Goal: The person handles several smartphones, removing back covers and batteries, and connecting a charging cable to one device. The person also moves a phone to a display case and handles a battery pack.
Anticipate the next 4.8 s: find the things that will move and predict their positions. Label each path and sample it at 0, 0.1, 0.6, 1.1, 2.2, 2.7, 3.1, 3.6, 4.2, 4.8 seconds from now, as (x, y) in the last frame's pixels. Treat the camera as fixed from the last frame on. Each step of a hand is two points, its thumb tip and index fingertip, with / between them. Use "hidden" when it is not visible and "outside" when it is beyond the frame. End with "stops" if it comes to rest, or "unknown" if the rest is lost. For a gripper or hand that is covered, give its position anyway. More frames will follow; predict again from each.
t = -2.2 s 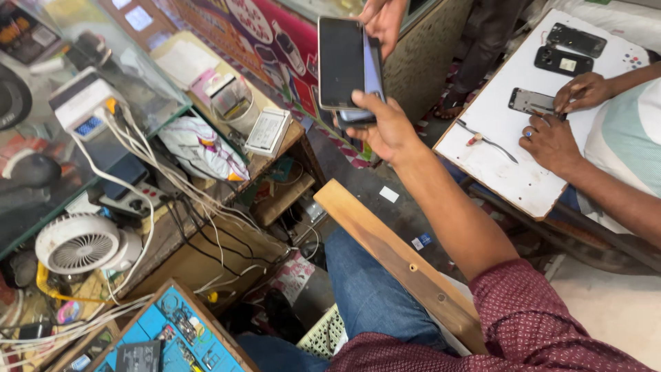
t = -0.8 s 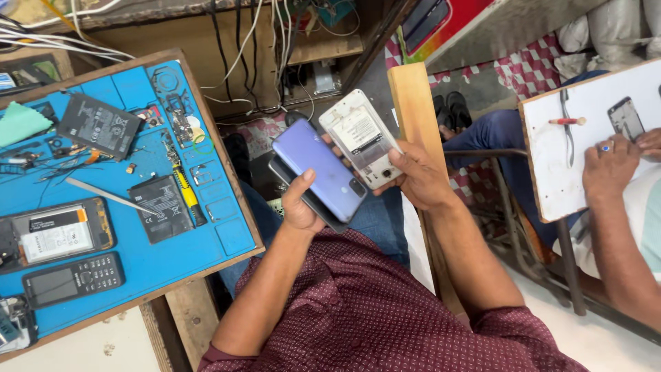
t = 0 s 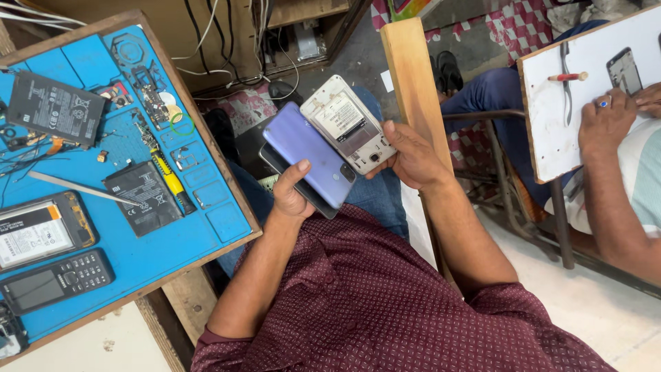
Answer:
white smartphone without back cover: (348, 125) (347, 125) (346, 124) (350, 123) (350, 137) (371, 124) (363, 134) (367, 128) (375, 124) (346, 134)
purple smartphone: (309, 155) (309, 155) (307, 153) (310, 150) (332, 137) (343, 131) (343, 129) (330, 104) (336, 98) (333, 132)
black smartphone without back cover: (295, 180) (296, 180) (293, 176) (299, 174) (320, 153) (313, 163) (321, 146) (340, 146) (344, 144) (329, 143)
black Lenovo smartphone: (283, 176) (282, 174) (281, 172) (289, 173) (307, 168) (298, 178) (308, 172) (309, 170) (308, 169) (315, 154)
left hand: (304, 164)/(325, 139) (303, 163)/(323, 138) (300, 159)/(322, 138) (297, 154)/(318, 136) (323, 153)/(315, 130) (307, 164)/(325, 147) (322, 155)/(322, 138) (315, 150)/(323, 135) (308, 147)/(332, 136) (332, 151)/(306, 134)
right hand: (393, 122)/(362, 136) (394, 121)/(360, 136) (401, 115)/(358, 133) (383, 135)/(363, 128) (355, 174)/(355, 156) (380, 150)/(376, 148) (366, 170)/(360, 136) (361, 162)/(359, 139) (372, 153)/(369, 132) (348, 170)/(342, 152)

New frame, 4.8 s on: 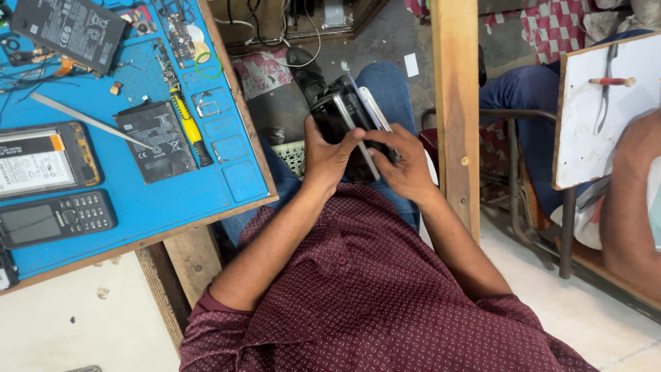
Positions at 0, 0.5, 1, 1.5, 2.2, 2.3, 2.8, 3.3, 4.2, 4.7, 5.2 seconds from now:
white smartphone without back cover: (376, 116) (394, 111) (415, 99) (426, 103) (411, 108) (417, 102) (436, 84) (417, 95) (399, 104) stops
purple smartphone: (364, 112) (363, 81) (378, 69) (391, 67) (379, 77) (385, 73) (400, 53) (387, 67) (368, 77) stops
black smartphone without back cover: (357, 122) (369, 126) (385, 123) (397, 121) (389, 116) (393, 110) (415, 78) (398, 114) (383, 119) stops
black Lenovo smartphone: (341, 132) (333, 143) (335, 136) (331, 131) (366, 129) (374, 126) (399, 133) (357, 127) (347, 126) (352, 140) (312, 152)
left hand: (361, 130)/(332, 111) (338, 131)/(352, 110) (316, 128)/(345, 118) (310, 125)/(343, 93) (328, 115)/(341, 119) (333, 114)/(350, 120) (379, 161)/(378, 126) (359, 126)/(355, 98) (334, 124)/(353, 116) (324, 121)/(347, 127) (317, 127)/(336, 160)
right hand: (372, 153)/(370, 133) (376, 149)/(382, 134) (395, 141)/(403, 130) (406, 138)/(415, 127) (394, 142)/(398, 135) (403, 138)/(403, 133) (447, 116)/(425, 115) (419, 117)/(403, 118) (392, 125)/(388, 122) (390, 128)/(388, 123) (388, 129)/(387, 123)

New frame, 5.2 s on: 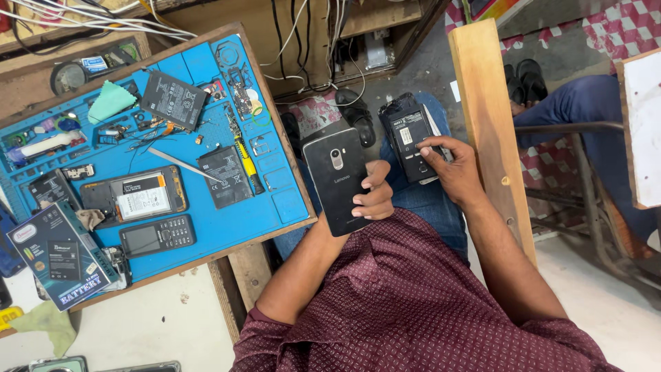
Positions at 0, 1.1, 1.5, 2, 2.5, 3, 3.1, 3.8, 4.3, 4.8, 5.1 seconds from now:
white smartphone without back cover: (434, 126) (437, 138) (423, 138) (459, 128) (460, 123) (504, 152) (500, 153) (483, 149) (464, 140) (446, 124) (443, 142)
purple smartphone: (400, 105) (396, 102) (397, 145) (394, 156) (395, 162) (397, 162) (396, 165) (396, 164) (396, 163) (396, 164) hidden
black smartphone without back cover: (415, 145) (410, 149) (390, 154) (387, 159) (388, 163) (390, 164) (390, 167) (388, 166) (389, 166) (389, 167) hidden
black Lenovo smartphone: (340, 181) (369, 160) stops
left hand: (343, 159)/(361, 186) (360, 148)/(368, 140) (369, 148)/(373, 140) (368, 148)/(369, 139) (372, 151)/(370, 136) (377, 153)/(373, 140) stops
right hand: (422, 151)/(420, 146) (420, 166)/(442, 126) (450, 150)/(449, 133) (488, 142)/(499, 109) (479, 143)/(486, 108) (562, 138)/(455, 127) (561, 139)/(448, 128) (533, 136)/(459, 139) (478, 128)/(459, 130) (453, 136)/(452, 112) (440, 158)/(445, 120)

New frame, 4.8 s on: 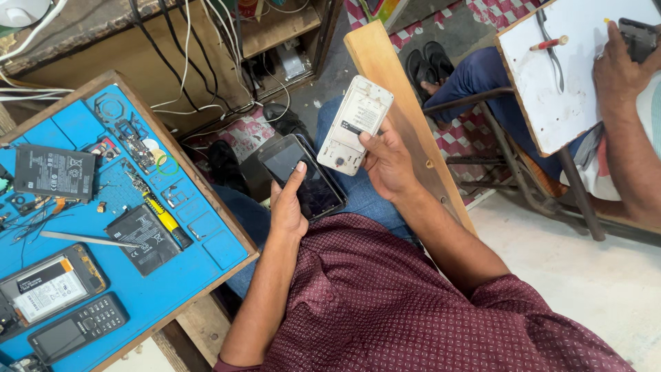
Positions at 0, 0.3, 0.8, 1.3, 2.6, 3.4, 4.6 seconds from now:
white smartphone without back cover: (355, 125) (357, 142) (342, 165) (332, 156) stops
black Lenovo smartphone: (299, 178) (298, 178) (308, 180) (302, 180) (303, 183) (306, 185) (308, 189)
left hand: (301, 166)/(298, 158) (300, 167)/(296, 157) (331, 187)/(322, 168) (335, 188)/(321, 162) (341, 191)/(322, 163) (325, 181)/(320, 162) (309, 177)/(313, 161)
right hand: (363, 135)/(358, 112) (358, 158)/(353, 121) (337, 157)/(313, 127) (318, 142)/(311, 117) (313, 140)/(308, 118) stops

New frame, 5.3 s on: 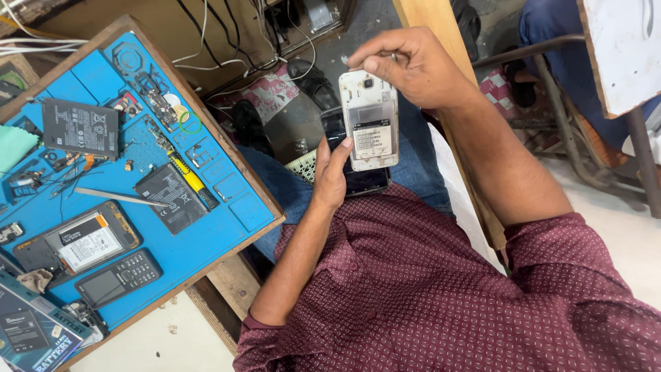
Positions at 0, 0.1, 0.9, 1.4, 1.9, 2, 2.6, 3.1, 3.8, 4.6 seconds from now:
white smartphone without back cover: (370, 119) (370, 120) (370, 124) (369, 122) (360, 118) (357, 115) (357, 110) (436, 98) (377, 160) (352, 163)
purple smartphone: hidden hidden hidden hidden hidden hidden hidden (370, 139) (340, 152) (314, 133)
black smartphone without back cover: hidden hidden hidden hidden hidden hidden hidden (362, 144) (333, 157) hidden
black Lenovo smartphone: (345, 151) (346, 151) (347, 155) (347, 154) (343, 156) (342, 156) (337, 150) (343, 146) (324, 158) (314, 165)
left hand: (346, 141)/(351, 123) (346, 141)/(352, 124) (347, 142)/(353, 126) (348, 141)/(353, 126) (340, 137)/(344, 123) (337, 135)/(342, 122) (334, 131)/(338, 119) (325, 127)/(334, 116) (326, 152)/(325, 122) (324, 155)/(326, 129)
right hand: (365, 67)/(354, 65) (366, 68)/(356, 65) (367, 71)/(355, 68) (374, 59)/(354, 62) (380, 51)/(355, 37) (383, 53)/(362, 36) (371, 108)/(363, 98) (464, 68)/(382, 82) (365, 167)/(344, 129) (342, 188)/(352, 131)

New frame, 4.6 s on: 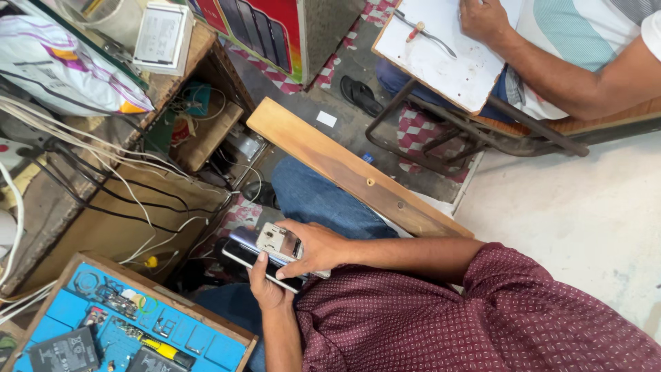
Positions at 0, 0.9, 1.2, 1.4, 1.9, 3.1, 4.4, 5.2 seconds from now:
white smartphone without back cover: (289, 248) (298, 225) (303, 227) (289, 235) (288, 240) (283, 243) (287, 252) (282, 251)
purple smartphone: (248, 242) (283, 223) (286, 225) (268, 239) (256, 246) (293, 262) (306, 275) (291, 269)
black Lenovo smartphone: (260, 267) (248, 267) (248, 267) (255, 268) (250, 264) (255, 254) (266, 266) (252, 257)
left hand: (261, 256)/(259, 231) (242, 267)/(253, 226) (241, 265)/(250, 224) (248, 258)/(255, 222) (242, 253)/(247, 224) (253, 252)/(258, 220) (264, 257)/(277, 224) (259, 254)/(263, 226)
right hand: (283, 278)/(276, 224) (291, 242)/(275, 217) (295, 246)/(276, 213) (291, 265)/(279, 215) (282, 276)/(273, 219) outside outside outside

